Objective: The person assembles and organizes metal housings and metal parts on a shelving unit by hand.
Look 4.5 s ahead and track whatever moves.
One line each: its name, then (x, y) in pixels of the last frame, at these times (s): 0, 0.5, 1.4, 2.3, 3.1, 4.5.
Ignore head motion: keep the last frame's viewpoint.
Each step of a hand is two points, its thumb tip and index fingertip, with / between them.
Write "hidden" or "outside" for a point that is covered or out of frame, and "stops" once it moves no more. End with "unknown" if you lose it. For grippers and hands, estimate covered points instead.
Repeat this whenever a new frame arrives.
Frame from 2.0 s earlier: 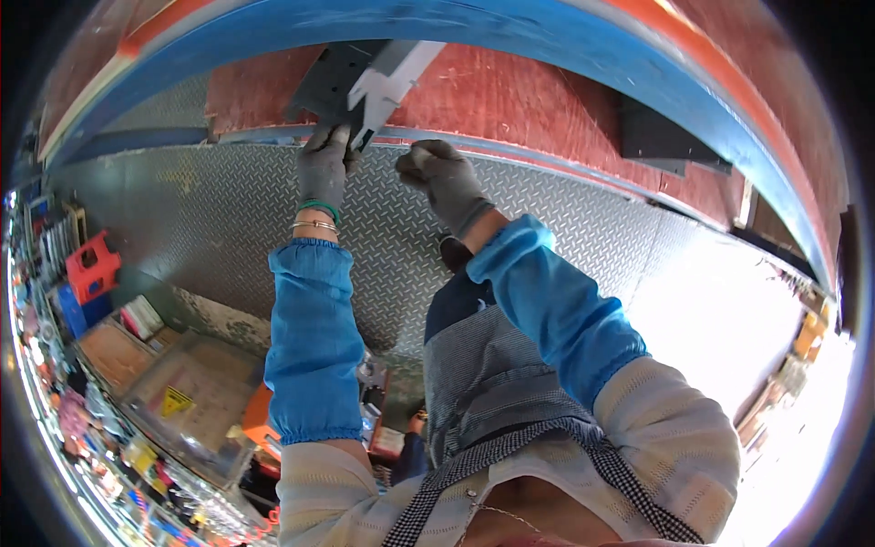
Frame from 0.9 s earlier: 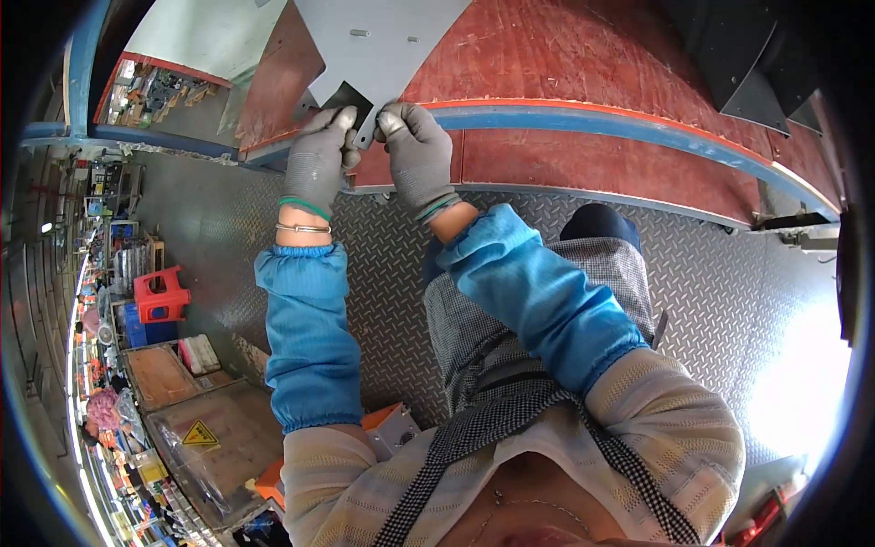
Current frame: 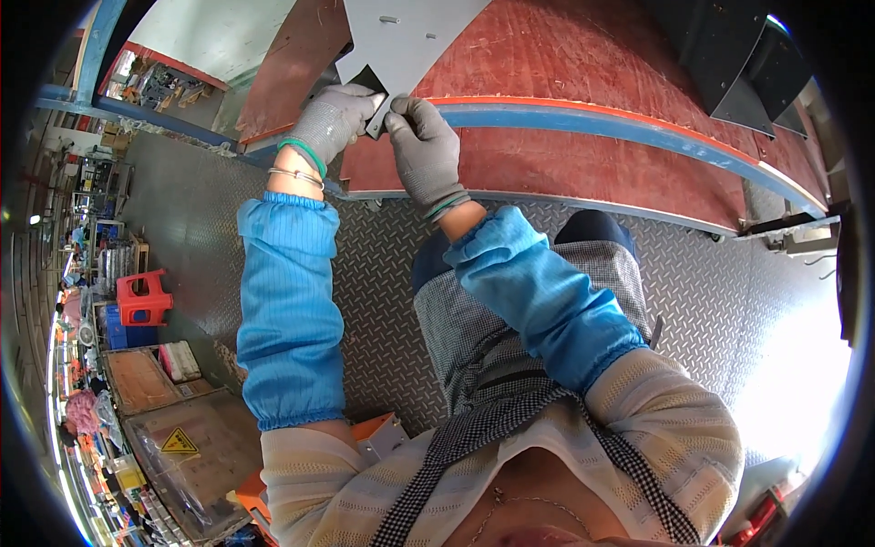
dark gray metal housing with notched side plate: (405, 27) (402, 20) (402, 27) (402, 29) (440, 30) (438, 38)
left hand: (380, 95)/(378, 107) (377, 98)/(384, 113) (381, 126)/(385, 105) (386, 122)/(387, 104) (436, 134)/(432, 117) (431, 139)/(428, 117)
right hand: (392, 118)/(393, 109) (391, 115)/(399, 117) (391, 116)/(399, 111) (391, 110)/(398, 112) (444, 125)/(450, 120) (440, 126)/(447, 121)

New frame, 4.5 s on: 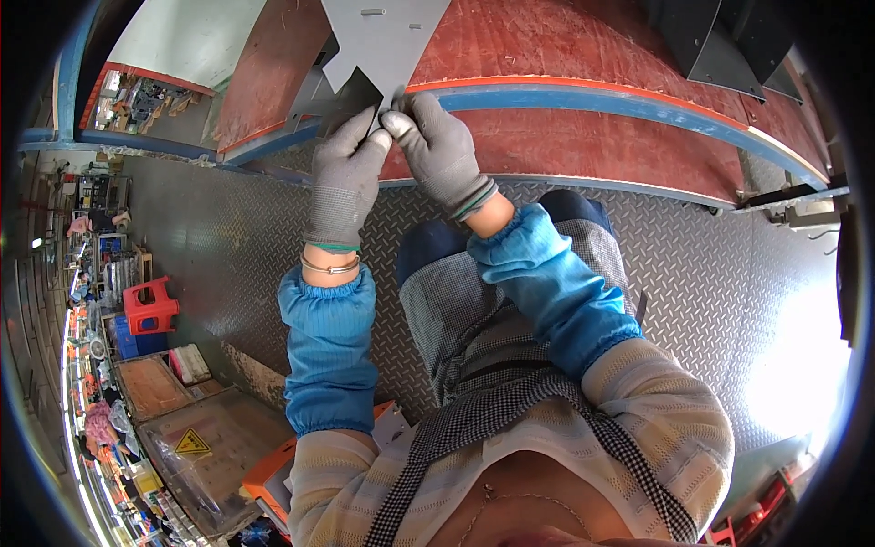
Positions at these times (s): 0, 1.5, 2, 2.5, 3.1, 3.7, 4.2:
dark gray metal housing with notched side plate: (380, 30) outside outside outside outside outside outside
left hand: (383, 131)/(381, 109) (377, 136)/(379, 114) (376, 139)/(377, 112) (375, 139)/(375, 116) (367, 139)/(371, 115) (369, 142)/(374, 118) (385, 129)/(386, 105)
right hand: (391, 118)/(400, 111) (393, 123)/(397, 111) (382, 119)/(397, 121) (385, 125)/(395, 115) (378, 114)/(383, 114) (378, 124)/(383, 117) (394, 114)/(397, 97)

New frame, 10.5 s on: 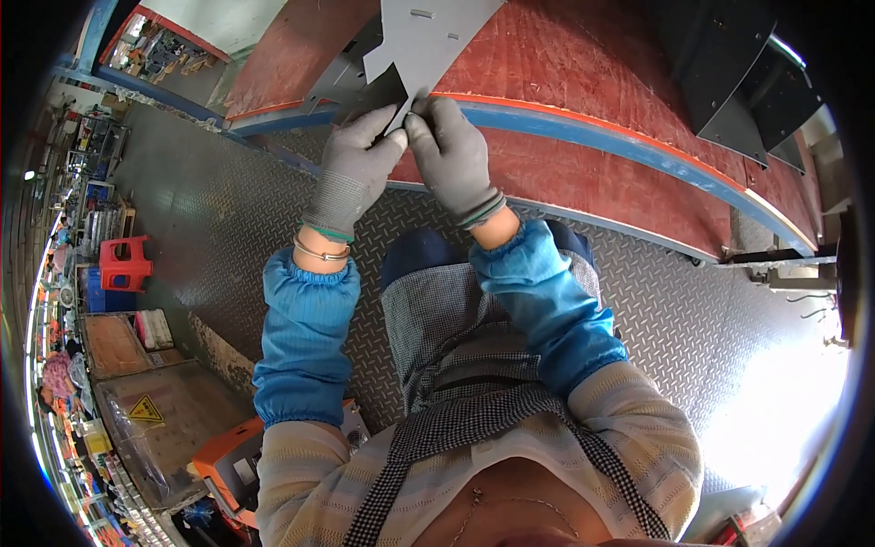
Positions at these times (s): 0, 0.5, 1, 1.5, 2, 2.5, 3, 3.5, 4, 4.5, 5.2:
dark gray metal housing with notched side plate: (424, 27) (429, 20) (436, 17) outside (449, 7) (473, 22) outside outside (468, 14) (471, 1) outside
left hand: (401, 129)/(404, 105) (392, 109)/(403, 109) (392, 110)/(402, 102) (380, 112)/(383, 112) (433, 120)/(439, 119) (488, 115)/(492, 106) (513, 125)/(508, 127) (499, 128)/(494, 131) (483, 121)/(484, 114) (474, 125)/(484, 117) (452, 122)/(475, 107)
right hand: (410, 117)/(418, 116) (409, 123)/(422, 110) (420, 117)/(414, 127) (406, 130)/(416, 111) (469, 119)/(459, 126) (510, 129)/(515, 117) (539, 117)/(530, 134) (530, 112)/(523, 127) (510, 130)/(510, 123) (506, 116)/(487, 126) (492, 130)/(503, 126)

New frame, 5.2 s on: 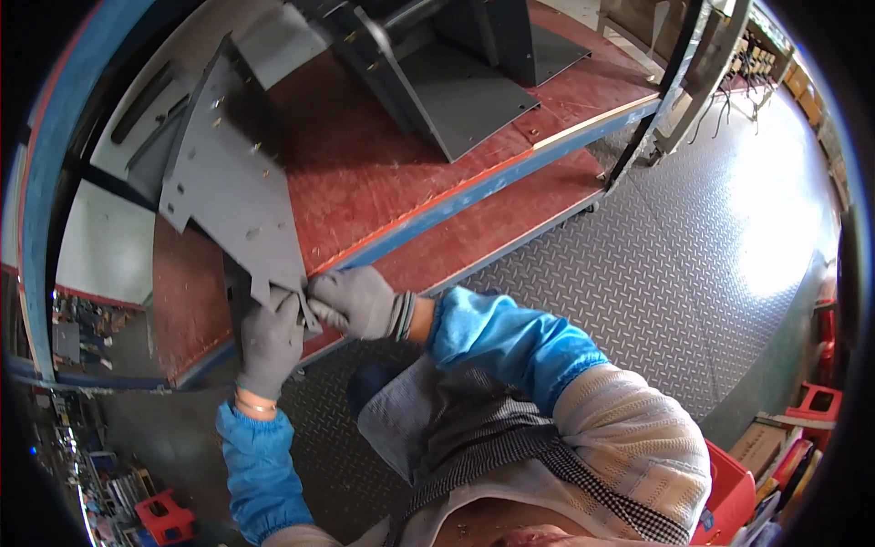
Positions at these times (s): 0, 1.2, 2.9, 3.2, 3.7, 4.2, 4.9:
dark gray metal housing with notched side plate: (235, 171) (236, 225) (241, 256) (241, 256) (227, 224) (210, 215) (215, 227)
left hand: (290, 321)/(295, 299) (314, 316)/(311, 309) (284, 321)/(278, 306) (315, 338)/(288, 322) (325, 299)/(296, 293) (307, 305)/(280, 293) (284, 293)/(286, 289)
right hand: (313, 309)/(321, 297) (329, 290)/(323, 307) (341, 276)/(346, 303) (385, 292)/(385, 303) (353, 278)/(344, 227) (232, 273)/(241, 210) (296, 278)/(294, 276)

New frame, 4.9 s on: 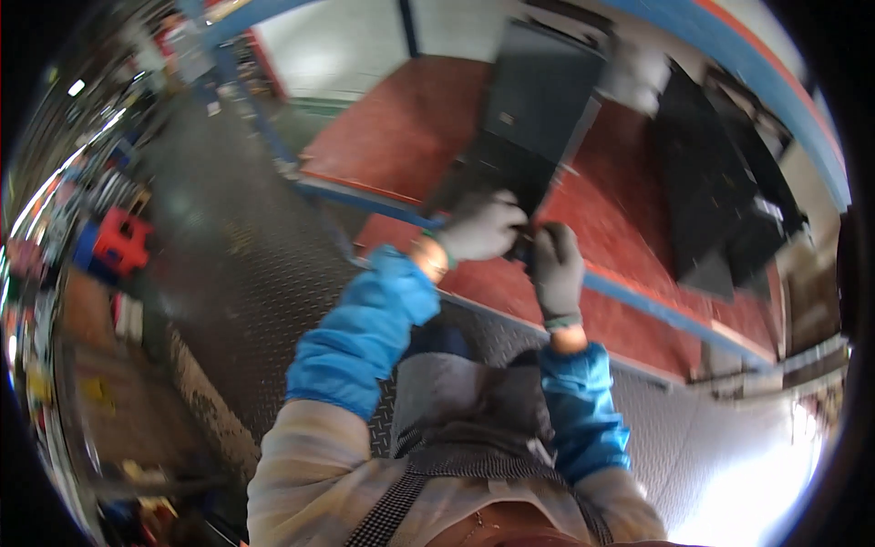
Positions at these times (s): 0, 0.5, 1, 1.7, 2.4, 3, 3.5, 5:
dark gray metal housing with notched side plate: (526, 137) (536, 161) (536, 191) (536, 201) (565, 185) (507, 117) (489, 82) (546, 73)
dark gray metal housing with black cylinder: (704, 191) (704, 191) (704, 191) (704, 191) (704, 191) (704, 191) (704, 191) (625, 158)
left hand: (510, 230)/(511, 228) (528, 262)/(527, 259) (521, 284)/(522, 280) (518, 302)/(522, 301) (553, 351)/(567, 286) (507, 226)/(514, 189) (471, 187)/(473, 165) (579, 168)/(572, 154)
right hand: (543, 235)/(538, 231) (543, 259)/(534, 265) (540, 292)/(540, 285) (539, 297)/(528, 306) (583, 299)/(618, 228) (507, 167)/(545, 122) (552, 221)/(560, 173) (733, 265)/(734, 263)

